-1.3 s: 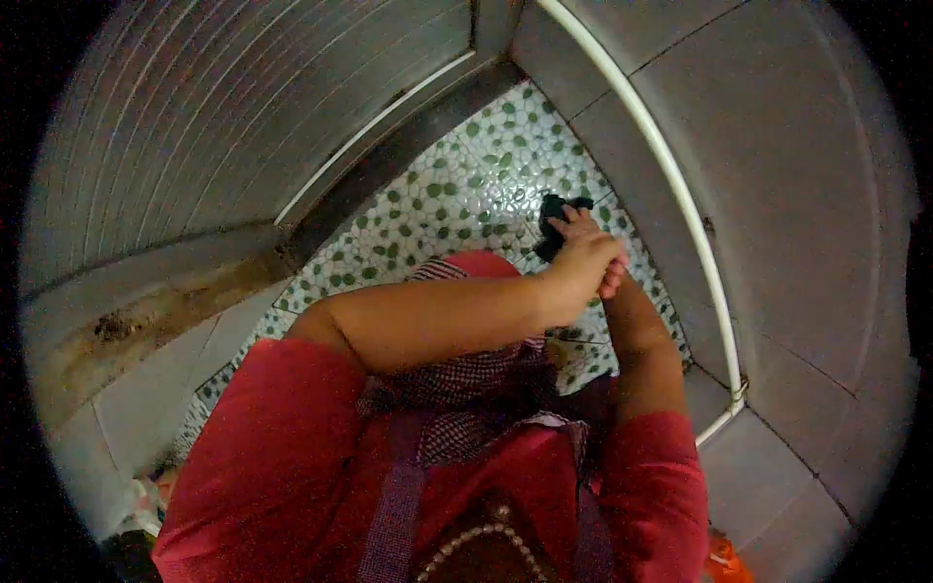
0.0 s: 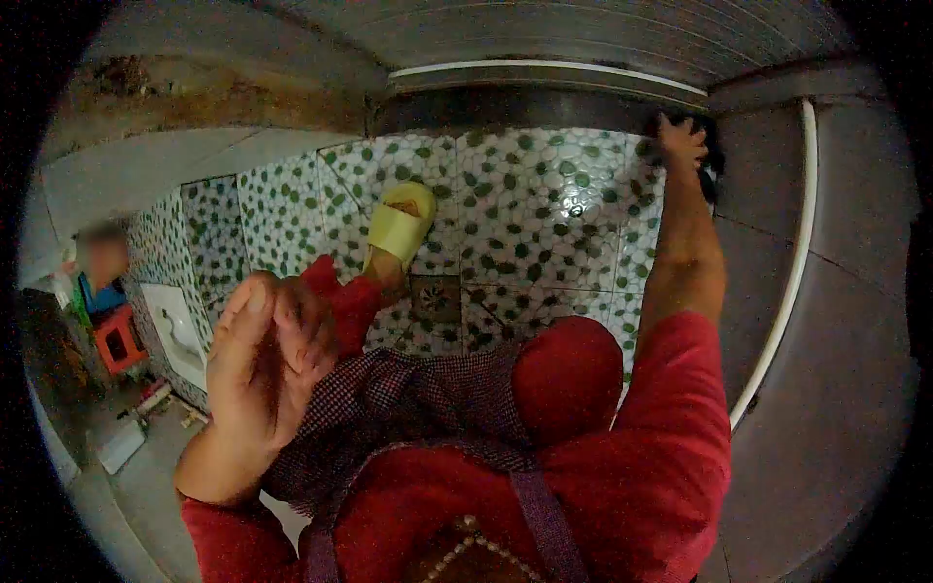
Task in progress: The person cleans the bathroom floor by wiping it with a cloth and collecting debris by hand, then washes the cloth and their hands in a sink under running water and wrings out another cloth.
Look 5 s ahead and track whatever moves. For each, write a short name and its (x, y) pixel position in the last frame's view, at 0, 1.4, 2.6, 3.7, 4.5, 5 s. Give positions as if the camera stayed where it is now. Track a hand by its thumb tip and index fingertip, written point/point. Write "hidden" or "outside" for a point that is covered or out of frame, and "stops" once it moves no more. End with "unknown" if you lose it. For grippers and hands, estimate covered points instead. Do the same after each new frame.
dark cleaning cloth: (704, 152) (438, 176) (403, 116) (410, 200) (414, 186) (414, 186)
small clump of debris: hidden hidden hidden hidden (382, 221) (307, 304)
left hand: (259, 282)/(288, 321) (107, 322)/(126, 355) (252, 298)/(258, 303) (250, 297)/(256, 301) (275, 290)/(282, 295) (294, 288)/(303, 289)
right hand: (650, 113)/(682, 117) (442, 191)/(416, 192) (387, 133)/(389, 106) (401, 203)/(377, 186) (383, 231)/(379, 215) (313, 291)/(313, 284)

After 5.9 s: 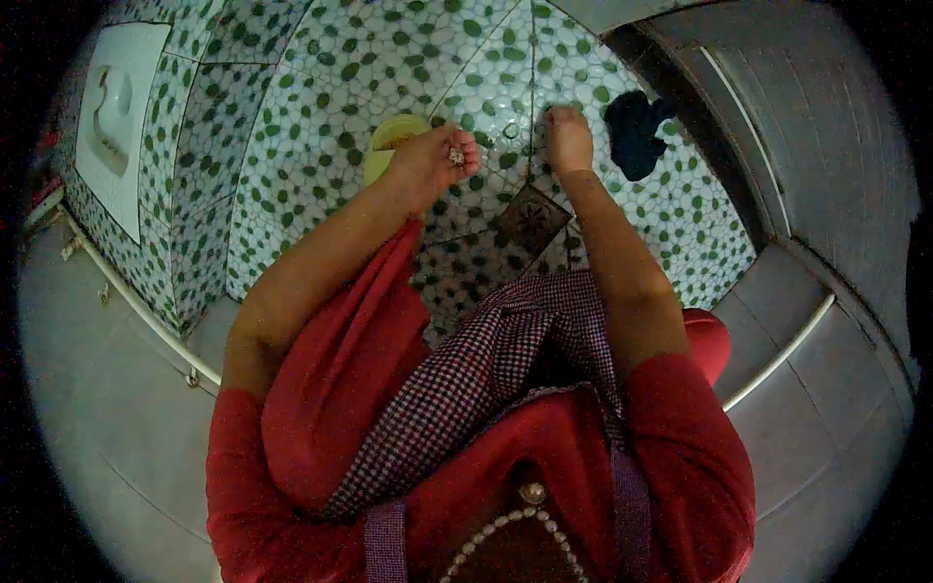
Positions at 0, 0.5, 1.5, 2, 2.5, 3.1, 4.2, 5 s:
dark cleaning cloth: (636, 133) (636, 133) (636, 133) (636, 133) (636, 133) (568, 106) (417, 18) (602, 97)
small clump of debris: (456, 154) (454, 155) (452, 157) (452, 156) (444, 156) (436, 156) (374, 171) (407, 164)
left hand: (452, 125)/(463, 140) (451, 124)/(462, 139) (451, 130)/(464, 143) (454, 130)/(462, 143) (449, 127)/(465, 133) (432, 129)/(439, 142) (366, 146)/(377, 153) (395, 137)/(408, 145)
right hand: (551, 126)/(554, 116) (541, 133)/(542, 122) (539, 135)/(547, 122) (549, 132)/(550, 122) (468, 163)/(459, 148) (561, 138)/(565, 104) (439, 39)/(425, 13) (573, 118)/(598, 101)

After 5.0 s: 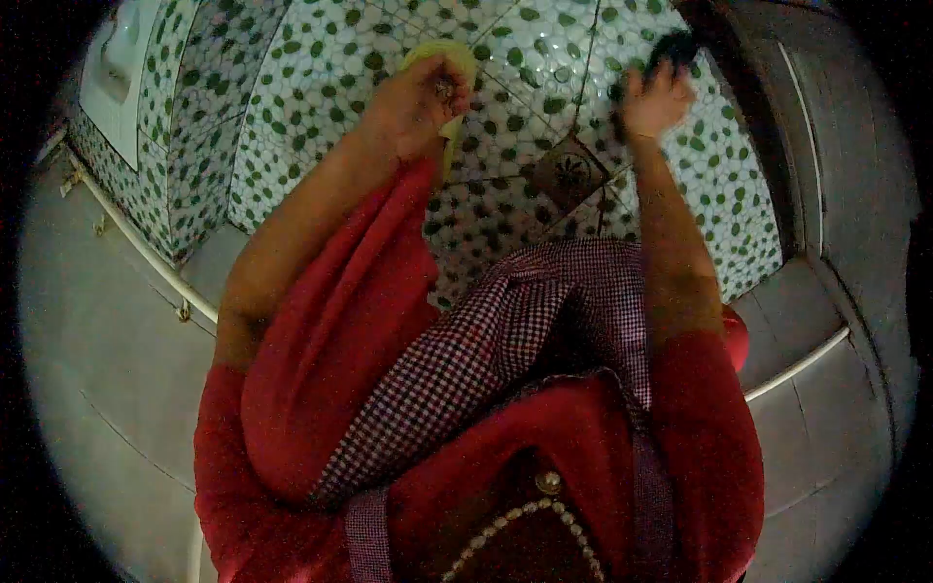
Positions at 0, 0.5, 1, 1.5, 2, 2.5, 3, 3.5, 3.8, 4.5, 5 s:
dark cleaning cloth: (668, 61) (563, 189) (718, 122) (724, 138) (520, 72) (656, 94) (652, 105) (362, 93) hidden hidden hidden
small clump of debris: (443, 89) (443, 92) (469, 89) (449, 84) (447, 67) (452, 63) hidden hidden hidden hidden hidden
left hand: (434, 58)/(447, 69) (435, 62)/(448, 73) (465, 55)/(477, 69) (447, 53)/(457, 67) (445, 40)/(456, 53) (453, 29)/(460, 45) (407, 34)/(419, 50) (114, 310)/(119, 335) unknown
right hand: (633, 75)/(664, 64) (573, 197)/(563, 194) (690, 138)/(709, 133) (715, 151)/(723, 146) (533, 117)/(511, 87) (615, 117)/(653, 101) (606, 89)/(646, 91) (374, 69)/(380, 73) unknown

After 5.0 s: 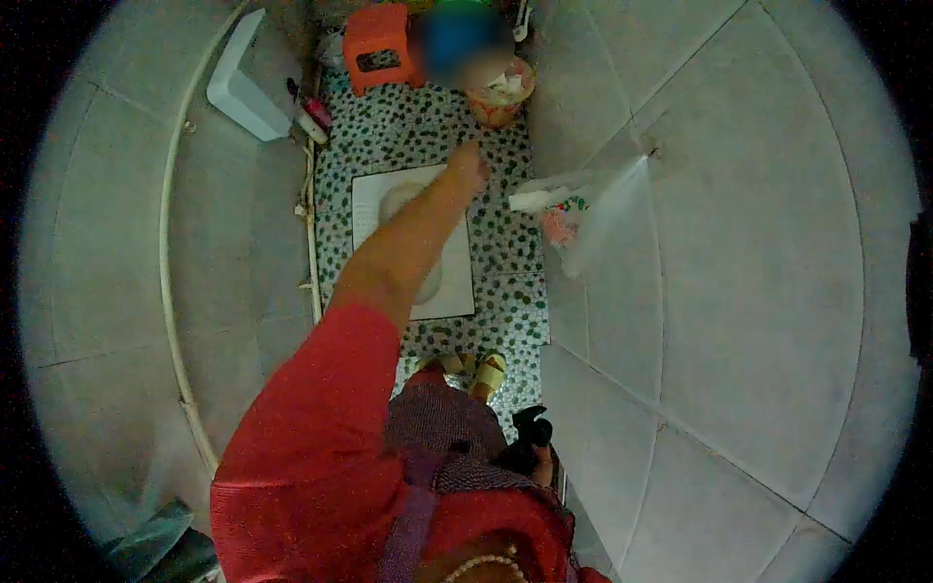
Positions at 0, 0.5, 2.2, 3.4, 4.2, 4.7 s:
dark cleaning cloth: (528, 437) (519, 382) (363, 200) (552, 573) outside (693, 572)
frosted-panel bathroom door: (567, 500) (567, 500) (567, 500) outside outside outside
left hand: (480, 140)/(483, 150) (487, 323)/(496, 330) (371, 216)/(375, 192) (577, 571)/(567, 577) outside (703, 567)/(698, 574)
right hand: (539, 440)/(532, 433) (531, 393)/(535, 368) (487, 404)/(490, 374) outside outside outside

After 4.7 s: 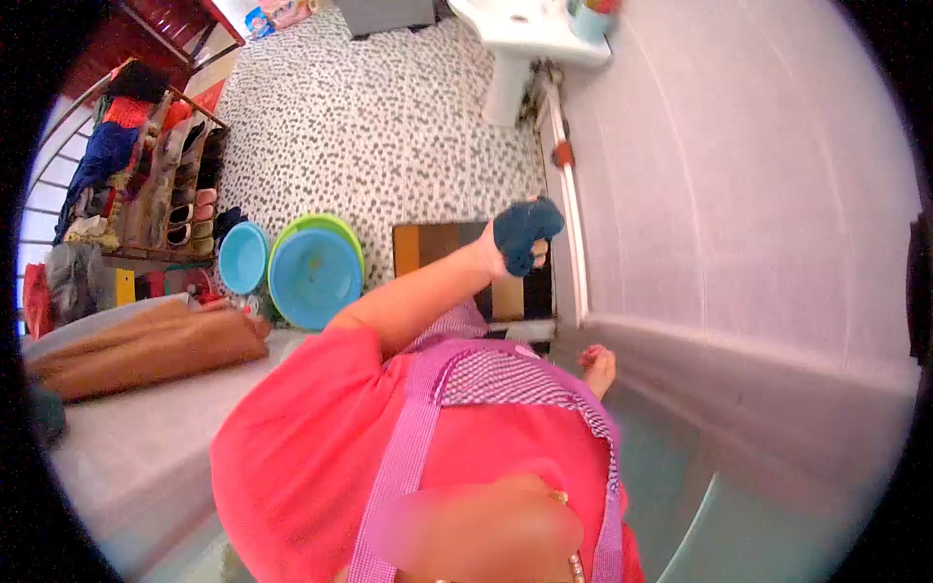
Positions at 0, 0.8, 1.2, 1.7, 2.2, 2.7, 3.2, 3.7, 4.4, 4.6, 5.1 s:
dark cleaning cloth: (525, 233) outside outside outside outside outside outside outside outside stops
left hand: (527, 202)/(538, 215) outside outside outside outside outside outside outside outside stops
right hand: (597, 352)/(589, 350) outside outside outside outside outside outside outside/(550, 2) outside outside outside

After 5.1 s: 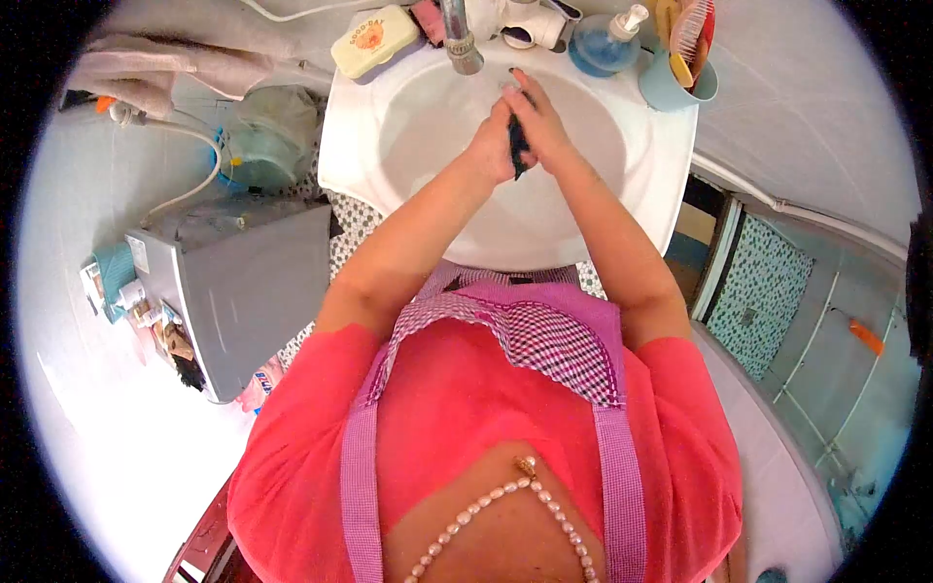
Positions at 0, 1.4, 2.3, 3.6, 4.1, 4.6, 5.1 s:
dark cleaning cloth: (518, 143) (502, 136) (493, 128) (498, 103) (490, 111) (482, 126) (500, 113)
left hand: (503, 93)/(535, 108) (465, 94)/(475, 97) (476, 140)/(492, 111) (438, 79)/(444, 64) (436, 93)/(436, 80) (512, 111)/(508, 82) (483, 82)/(483, 74)
right hand: (510, 93)/(519, 79) (556, 80)/(533, 83) (514, 114)/(493, 84) (550, 102)/(539, 64) (526, 127)/(520, 110) (550, 112)/(556, 92) (533, 70)/(529, 66)

